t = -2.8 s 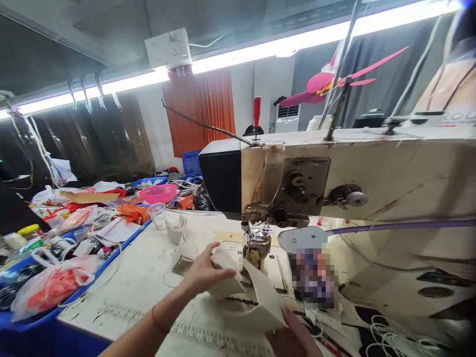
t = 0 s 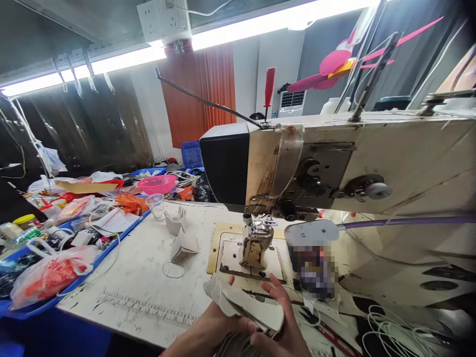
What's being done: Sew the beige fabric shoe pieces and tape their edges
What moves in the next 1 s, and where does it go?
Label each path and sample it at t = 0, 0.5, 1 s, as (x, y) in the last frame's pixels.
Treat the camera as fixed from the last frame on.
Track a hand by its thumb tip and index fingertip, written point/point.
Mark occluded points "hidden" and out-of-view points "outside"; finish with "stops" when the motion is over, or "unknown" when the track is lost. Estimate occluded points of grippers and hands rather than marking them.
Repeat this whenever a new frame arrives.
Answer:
left hand: (256, 326)/(248, 278) (247, 311)/(239, 274) (249, 303)/(255, 288)
right hand: (261, 326)/(272, 279) (258, 318)/(269, 280) (260, 319)/(262, 284)

